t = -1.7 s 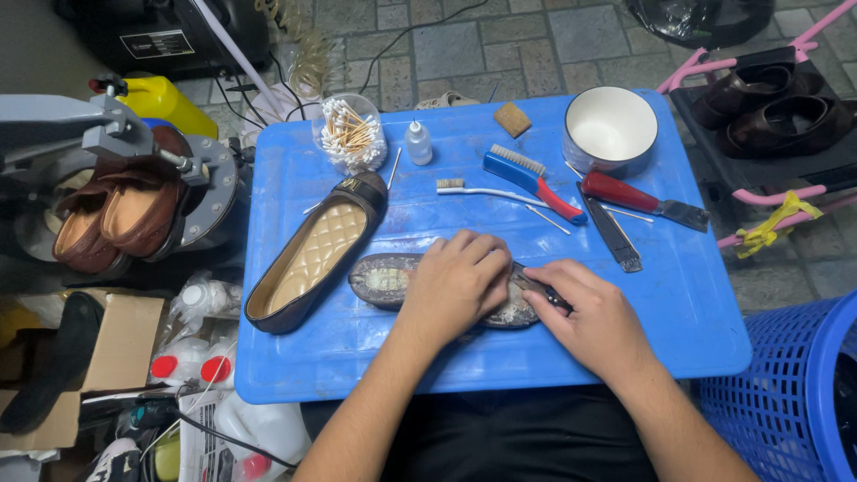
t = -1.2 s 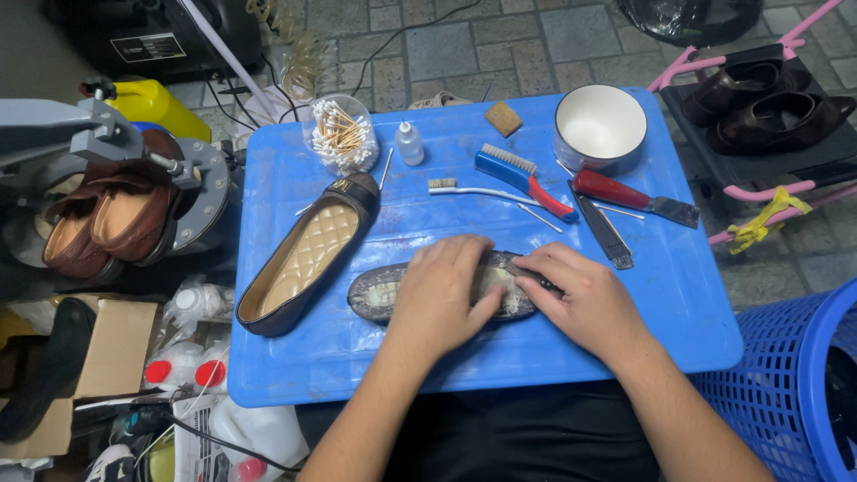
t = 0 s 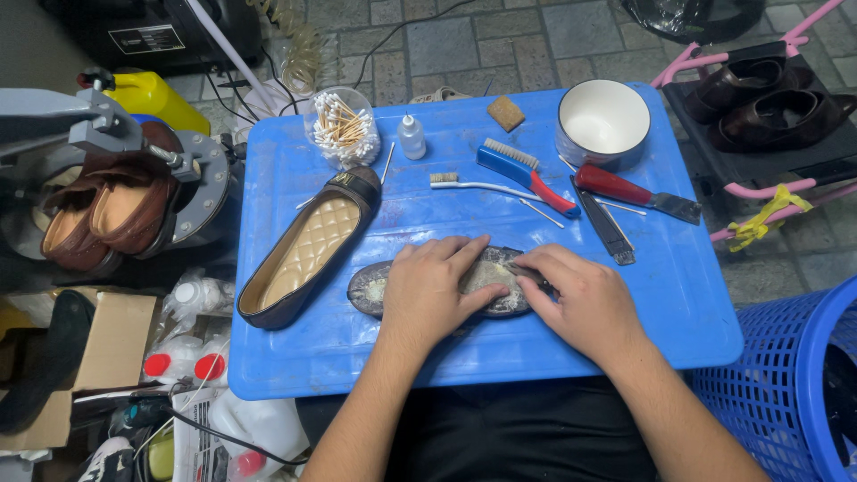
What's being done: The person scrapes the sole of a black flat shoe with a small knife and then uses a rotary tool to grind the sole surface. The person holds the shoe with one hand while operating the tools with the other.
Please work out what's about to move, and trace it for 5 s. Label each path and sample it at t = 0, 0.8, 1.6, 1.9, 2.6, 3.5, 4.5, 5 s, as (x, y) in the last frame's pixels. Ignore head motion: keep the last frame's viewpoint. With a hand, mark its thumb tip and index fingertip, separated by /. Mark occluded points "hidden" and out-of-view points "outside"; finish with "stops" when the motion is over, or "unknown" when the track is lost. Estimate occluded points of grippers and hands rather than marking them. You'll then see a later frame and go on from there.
small black thread snips: (538, 278) (538, 280) (558, 272) (555, 280) (536, 274) (531, 271) (541, 278) (543, 279)
left hand: (504, 292)/(484, 238) (504, 291)/(484, 238) (503, 273)/(501, 254) (502, 260)/(497, 249) (502, 261)/(495, 247) (501, 260)/(495, 246) (503, 273)/(503, 252) (500, 258)/(488, 240)
right hand: (520, 282)/(519, 264) (516, 278)/(515, 265) (533, 279)/(536, 252) (532, 289)/(533, 259) (518, 275)/(515, 256) (516, 272)/(511, 254) (526, 283)/(523, 259) (524, 281)/(523, 260)

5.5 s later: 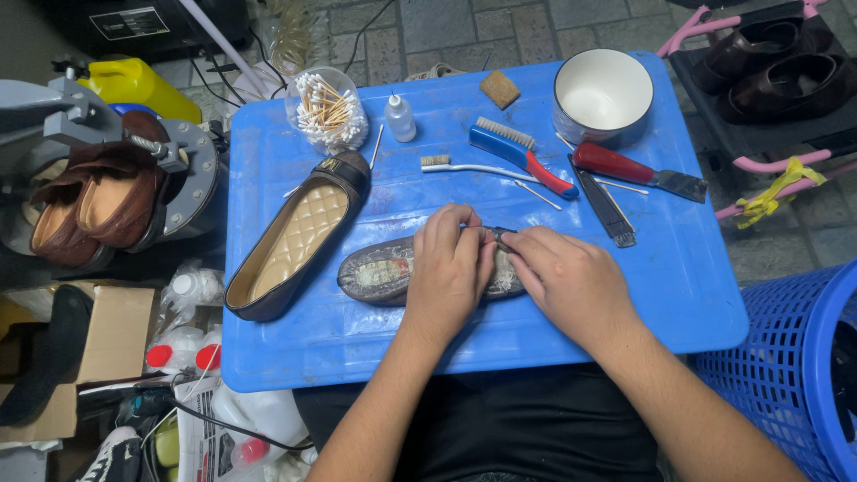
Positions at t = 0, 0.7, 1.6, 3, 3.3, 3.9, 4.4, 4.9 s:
small black thread snips: (520, 250) (544, 256) (554, 293) (554, 284) (550, 285) (553, 283) (563, 282) (561, 258)
left hand: (493, 247)/(484, 235) (470, 245)/(464, 236) (481, 310)/(471, 238) (483, 312)/(475, 239) (485, 312)/(476, 239) (485, 311)/(477, 239) (491, 313)/(481, 247) (505, 297)/(510, 275)
right hand: (511, 260)/(507, 240) (522, 259)/(523, 231) (532, 304)/(527, 274) (534, 297)/(519, 276) (526, 292)/(515, 270) (533, 295)/(518, 274) (542, 296)/(535, 265) (526, 276)/(520, 239)

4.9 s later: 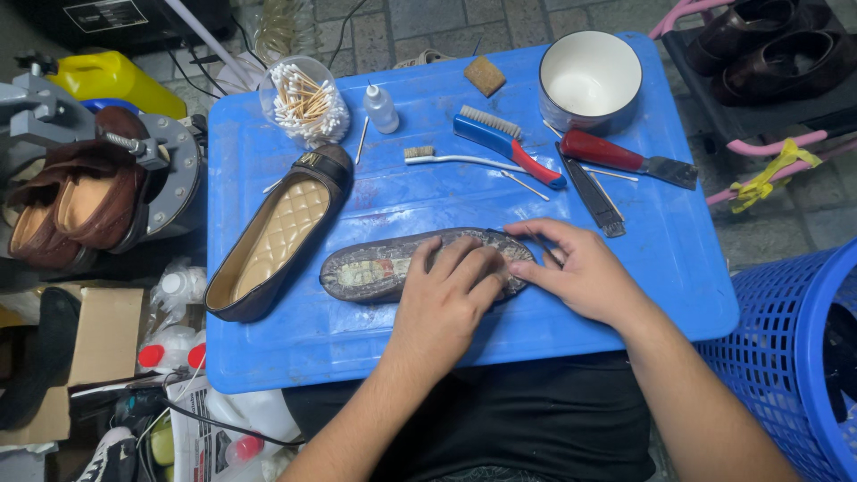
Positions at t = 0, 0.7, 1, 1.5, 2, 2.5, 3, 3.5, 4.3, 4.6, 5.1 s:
small black thread snips: (550, 253) (551, 243) (552, 242) (556, 244) (556, 247) (560, 253) (539, 299) (538, 295) (543, 287) (540, 272) (537, 269)
left hand: (493, 295)/(498, 272) (490, 301)/(500, 270) (511, 293)/(506, 275) (499, 293)/(507, 265) (504, 296)/(511, 264) (489, 315)/(464, 223) (494, 308)/(470, 223) (495, 302)/(467, 224) (496, 306)/(468, 223) stops
right hand: (515, 272)/(509, 234) (519, 263)/(511, 232) (519, 263)/(511, 237) (522, 265)/(515, 239) (523, 267)/(515, 240) (524, 273)/(529, 226) (521, 311)/(524, 282) (513, 304)/(522, 288) (526, 296)/(531, 282) (517, 298)/(517, 274) (516, 295)/(514, 268)

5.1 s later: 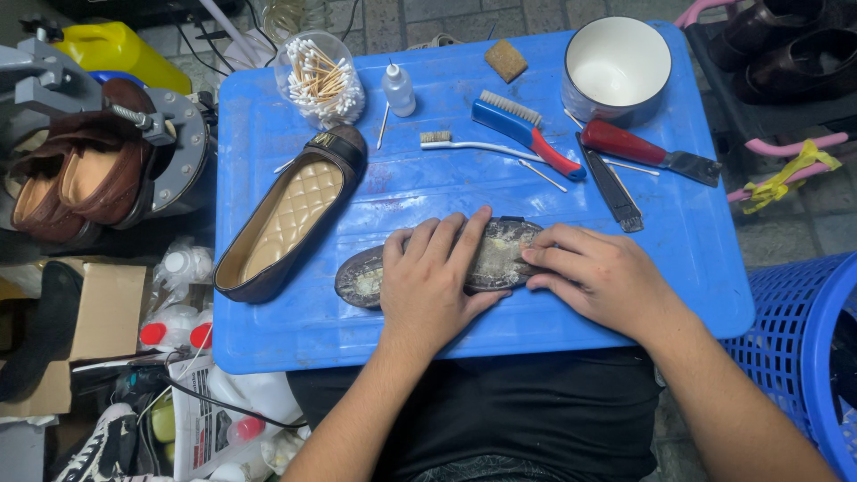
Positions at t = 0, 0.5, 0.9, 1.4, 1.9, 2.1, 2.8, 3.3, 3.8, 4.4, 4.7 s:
small black thread snips: (554, 260) (551, 267) (549, 266) (569, 227) (581, 251) (578, 262) (561, 275) (557, 276) (555, 283) stops
left hand: (505, 298)/(483, 208) (506, 301)/(479, 204) (511, 301)/(483, 200) (505, 283)/(510, 255) (521, 276)/(514, 246) (511, 265)/(507, 246) (516, 270)/(510, 254) (516, 272)/(512, 247) (517, 282)/(512, 263) stops
right hand: (532, 286)/(531, 258) (524, 289)/(526, 255) (523, 286)/(536, 265) (544, 242)/(555, 206) (549, 268)/(542, 235) (551, 282)/(539, 248) (539, 292)/(536, 269) (535, 293)/(533, 275) (536, 298)/(531, 281) stops

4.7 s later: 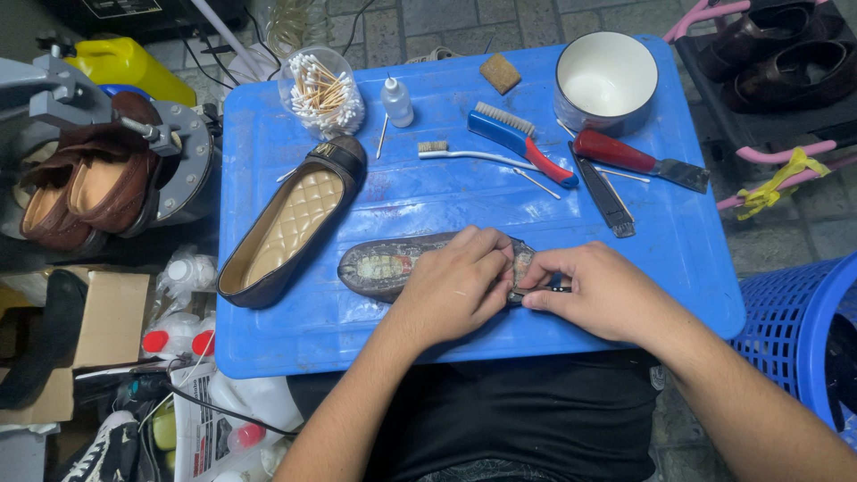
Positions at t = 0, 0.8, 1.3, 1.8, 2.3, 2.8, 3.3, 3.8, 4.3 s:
small black thread snips: (544, 288) (545, 294) (535, 293) (521, 301) stops
left hand: (506, 288)/(503, 267) (475, 255)/(467, 248) (453, 312)/(435, 236) (460, 312)/(439, 232) stops
right hand: (522, 303)/(521, 286) (526, 310)/(522, 285) (515, 311)/(509, 278) (504, 309)/(490, 283) (495, 304)/(487, 281) stops

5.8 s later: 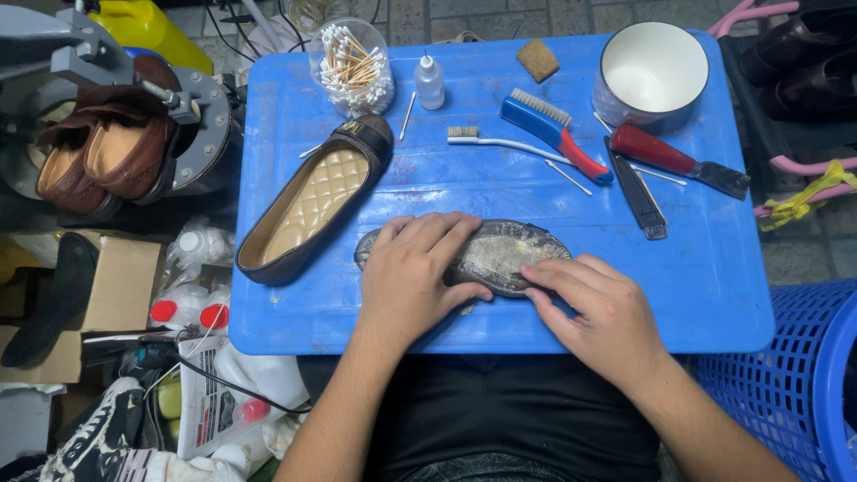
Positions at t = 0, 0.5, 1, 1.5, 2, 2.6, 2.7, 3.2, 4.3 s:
dark flat shoe with worn sole: (463, 257) (464, 257) (468, 259) (461, 258) (467, 259) (479, 249) (483, 246) (477, 276) (465, 264)
small black thread snips: (557, 297) (546, 283) (597, 247) (618, 254) (618, 254) (618, 254) (618, 254) (618, 254) (611, 234)
left hand: (491, 299)/(474, 217) (493, 300)/(475, 217) (505, 298)/(508, 283) (519, 304)/(510, 283) (511, 301)/(509, 272) (433, 285)/(410, 261) (443, 287)/(404, 251) (464, 301)/(434, 240) (455, 284)/(427, 258)
right hand: (531, 295)/(527, 274) (527, 290)/(525, 265) (584, 252)/(588, 224) (564, 278)/(550, 233) (527, 308)/(532, 247) (523, 308)/(553, 254) (520, 309)/(562, 264) (536, 307)/(561, 274) (625, 249)/(616, 223)

